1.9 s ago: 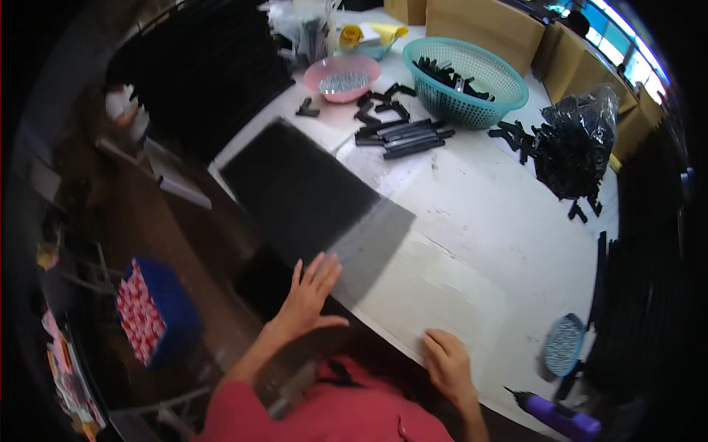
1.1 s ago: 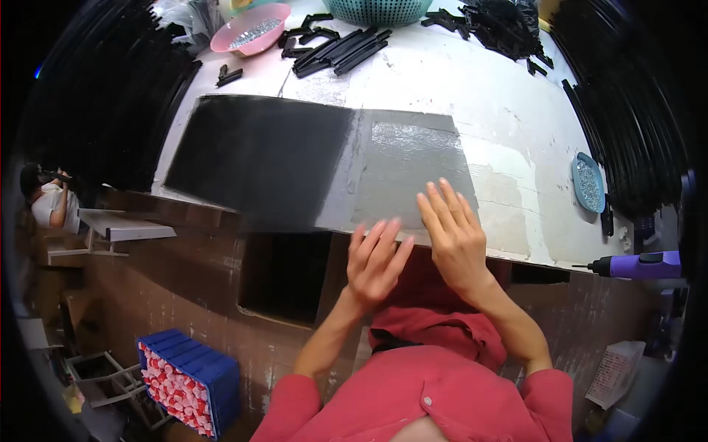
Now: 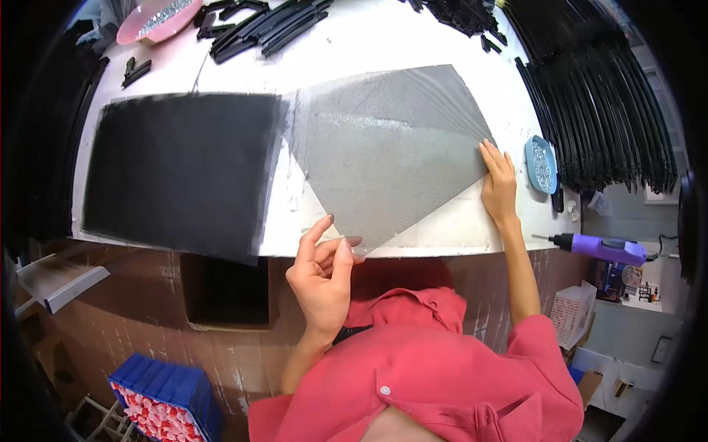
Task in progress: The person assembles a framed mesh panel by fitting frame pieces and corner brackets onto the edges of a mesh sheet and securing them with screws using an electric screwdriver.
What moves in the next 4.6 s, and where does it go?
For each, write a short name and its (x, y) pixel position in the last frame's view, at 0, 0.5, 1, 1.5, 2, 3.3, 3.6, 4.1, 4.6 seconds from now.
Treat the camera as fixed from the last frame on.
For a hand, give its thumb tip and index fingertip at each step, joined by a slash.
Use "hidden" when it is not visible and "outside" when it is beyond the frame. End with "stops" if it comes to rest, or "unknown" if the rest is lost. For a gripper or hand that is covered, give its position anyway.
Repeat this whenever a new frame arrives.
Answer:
gray mesh sheet: (387, 149) (423, 122) (432, 108) (435, 110) (436, 114) (437, 135) (439, 142) stops
black L-shaped corner bracket: hidden hidden outside (455, 23) (454, 204) (432, 219) (426, 218) (429, 221) (426, 224)
left hand: (343, 242)/(336, 221) (365, 149)/(362, 137) (428, 9)/outside (436, 14)/(420, 18) (449, 217)/(451, 201) (431, 229)/(435, 200) (427, 231)/(432, 207) (429, 231)/(435, 210) (548, 211)/(547, 207)
right hand: (494, 169)/(481, 145) (458, 176)/(448, 161) (443, 172)/(434, 150) (451, 162)/(436, 142) (452, 161)/(435, 151) (460, 201)/(447, 192) (546, 141)/(551, 125) (546, 165)/(544, 158) (560, 218)/(539, 208)

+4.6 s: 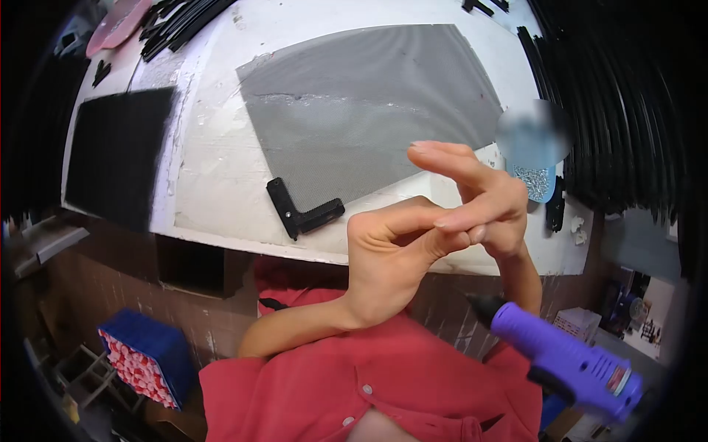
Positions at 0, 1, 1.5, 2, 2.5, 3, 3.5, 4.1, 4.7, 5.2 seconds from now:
purple electric screwdriver: (559, 356) (407, 373) (383, 369) (457, 334) (311, 227) (287, 228) (293, 227) (287, 236) (336, 246) (337, 232)
small silver screw: hidden (362, 283) (365, 289) (358, 281) (296, 221) (294, 217) (295, 217) (297, 218) (298, 219) (303, 216)
left hand: (463, 234)/(469, 226) (338, 297)/(344, 295) (331, 294)/(332, 301) (323, 297)/(334, 284) (320, 227)/(267, 176) (321, 223)/(258, 168) (315, 222)/(264, 168) (314, 225)/(271, 172) (327, 224)/(263, 159) (326, 223)/(271, 157)
right hand: (476, 256)/(430, 227) outside/(393, 405) outside/(358, 409) outside/(485, 419) (219, 233)/(244, 162) (206, 245)/(239, 181) (221, 241)/(247, 183) (236, 259)/(240, 210) (237, 262)/(253, 174) (258, 244)/(263, 185)

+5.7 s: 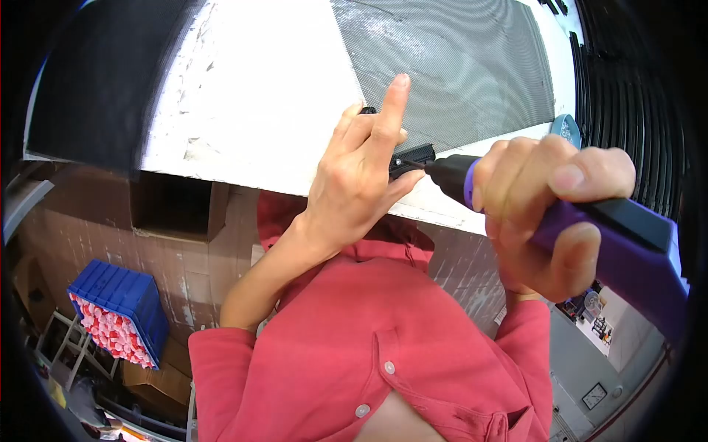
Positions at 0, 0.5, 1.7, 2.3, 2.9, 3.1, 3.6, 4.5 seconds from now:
gray mesh sheet: (445, 64) (445, 64) (445, 64) (445, 64) (463, 47) (455, 30) (440, 41) (429, 20)
black L-shaped corner bracket: (385, 161) (383, 161) (385, 178) (382, 174) (400, 168) (351, 133) (288, 135) (279, 162)
purple electric screwdriver: (559, 215) (559, 241) (572, 213) (562, 200) (611, 263) (582, 254) (611, 272) (611, 272)
small silver screw: (398, 161) (395, 162) (399, 168) (401, 169) hidden hidden hidden (292, 155)
left hand: (413, 174)/(403, 81) (411, 175)/(400, 80) (406, 176)/(409, 103) (412, 180)/(410, 106) (427, 179)/(457, 115) (395, 144)/(407, 78) (327, 141)/(292, 40) (307, 171)/(220, 76)
right hand: (582, 254)/(559, 166) (490, 285)/(496, 204) (609, 362)/(617, 209) (601, 366)/(567, 152) (645, 379)/(664, 287) (616, 336)/(654, 266) (514, 98)/(524, 54) (591, 47)/(584, 30)

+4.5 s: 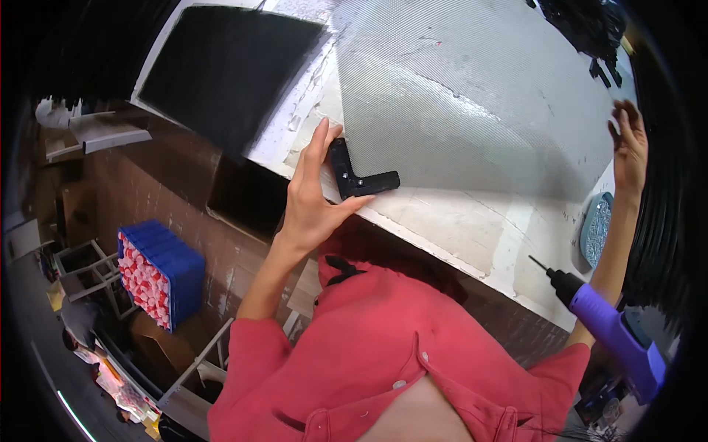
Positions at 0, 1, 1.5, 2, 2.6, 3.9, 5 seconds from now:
gray mesh sheet: (470, 99) (489, 113) (489, 99) (504, 107) (504, 107) (504, 107) (474, 96)
black L-shaped corner bracket: (351, 185) (355, 176) (371, 171) (380, 176) stops
long black frame strip: hidden (630, 166) (629, 173) (628, 169) (624, 174) (559, 173) (518, 183)
left hand: (369, 198)/(325, 116) (365, 194)/(376, 163) (385, 187)/(386, 160) (420, 206)/(431, 179) (440, 225)/(451, 211) (476, 184)/(477, 166) (403, 152)/(389, 123)
right hand: (624, 117)/(619, 100) (628, 158)/(635, 164) (626, 177)/(630, 172) (624, 171)/(624, 168) (622, 175)/(623, 176) (581, 185)/(576, 178) (509, 185)/(504, 172)

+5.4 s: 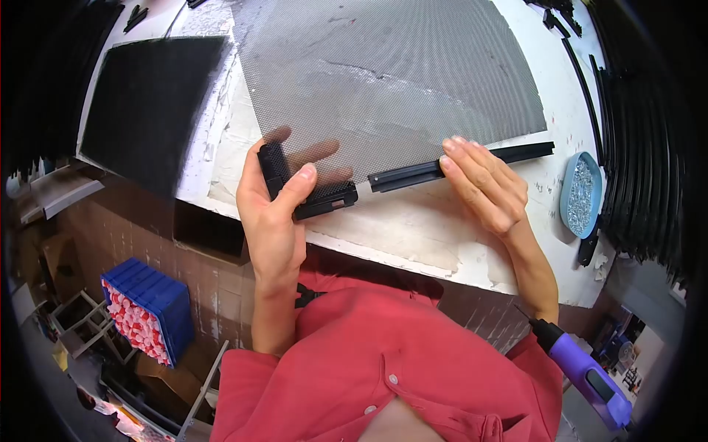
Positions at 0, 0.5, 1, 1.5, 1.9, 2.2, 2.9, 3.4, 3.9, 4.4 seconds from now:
gray mesh sheet: (387, 75) (398, 84) (399, 94) (408, 108) (411, 108) (400, 110) (422, 115) (423, 121) (402, 139) (412, 123)
black L-shaped corner bracket: (294, 202) (301, 216) (312, 218) (320, 223) (318, 228) (319, 240) (335, 230) (326, 227) (323, 259) (329, 237)
long black frame strip: (467, 165) (466, 168) (466, 178) (466, 196) (473, 197) (473, 193) (479, 189) (476, 201) (471, 212) (470, 206)
left hand: (311, 164)/(294, 128) (321, 177)/(303, 136) (331, 178)/(307, 139) (343, 196)/(307, 144) (341, 198)/(303, 149) (343, 204)/(300, 158) (382, 238)/(363, 197) (369, 237)/(362, 206) (318, 221)/(308, 188) (358, 209)/(320, 171)
right hand: (457, 164)/(448, 155) (440, 175)/(428, 158) (431, 196)/(413, 181) (430, 209)/(416, 196) (433, 209)/(419, 194) (433, 213)/(416, 199) (436, 207)/(423, 194) (433, 220)/(419, 205) (431, 236)/(414, 225) (434, 221)/(419, 207)

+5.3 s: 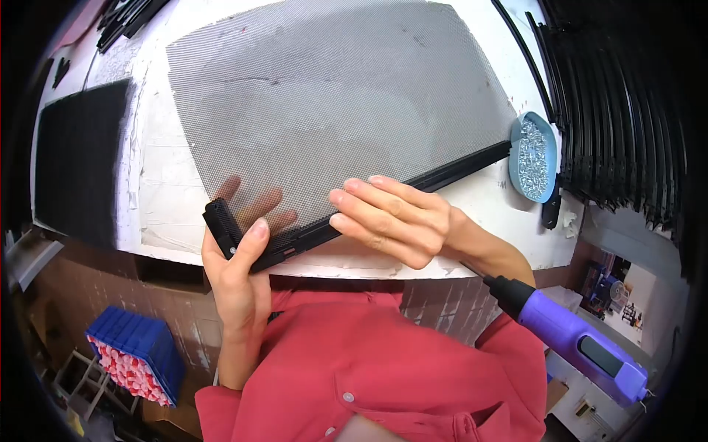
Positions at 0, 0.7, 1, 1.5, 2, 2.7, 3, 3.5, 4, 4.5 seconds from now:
gray mesh sheet: (337, 110) (348, 113) (346, 112) (335, 112) (333, 92) stops
black L-shaped corner bracket: (243, 252) (248, 250) (253, 252) (253, 239) (253, 237) (255, 244) stops
purple electric screwdriver: (572, 337) (572, 337) (572, 337) (572, 337) (572, 337) (572, 337) (572, 337) (565, 360) (521, 368) (519, 366)
long black frame strip: (407, 192) (402, 198) (403, 197) (397, 178) (396, 165) stops
small silver screw: hidden hidden hidden hidden hidden (528, 170) (488, 210) (388, 292) (357, 293) (359, 289)
left hand: (263, 222)/(232, 179) (264, 222)/(230, 176) (268, 223)/(228, 181) (303, 236)/(297, 224) (305, 233)/(301, 223) (379, 187)/(361, 131) (417, 250)/(423, 236) (382, 298)/(382, 286) (354, 293)/(356, 281) (356, 292)/(355, 286)
right hand: (366, 219)/(343, 206) (359, 220)/(338, 208) (360, 222)/(339, 210) (365, 217)/(334, 199) (520, 169)/(525, 167) (532, 172)/(534, 169) (436, 244)/(423, 237) (521, 426)/(554, 434) outside outside

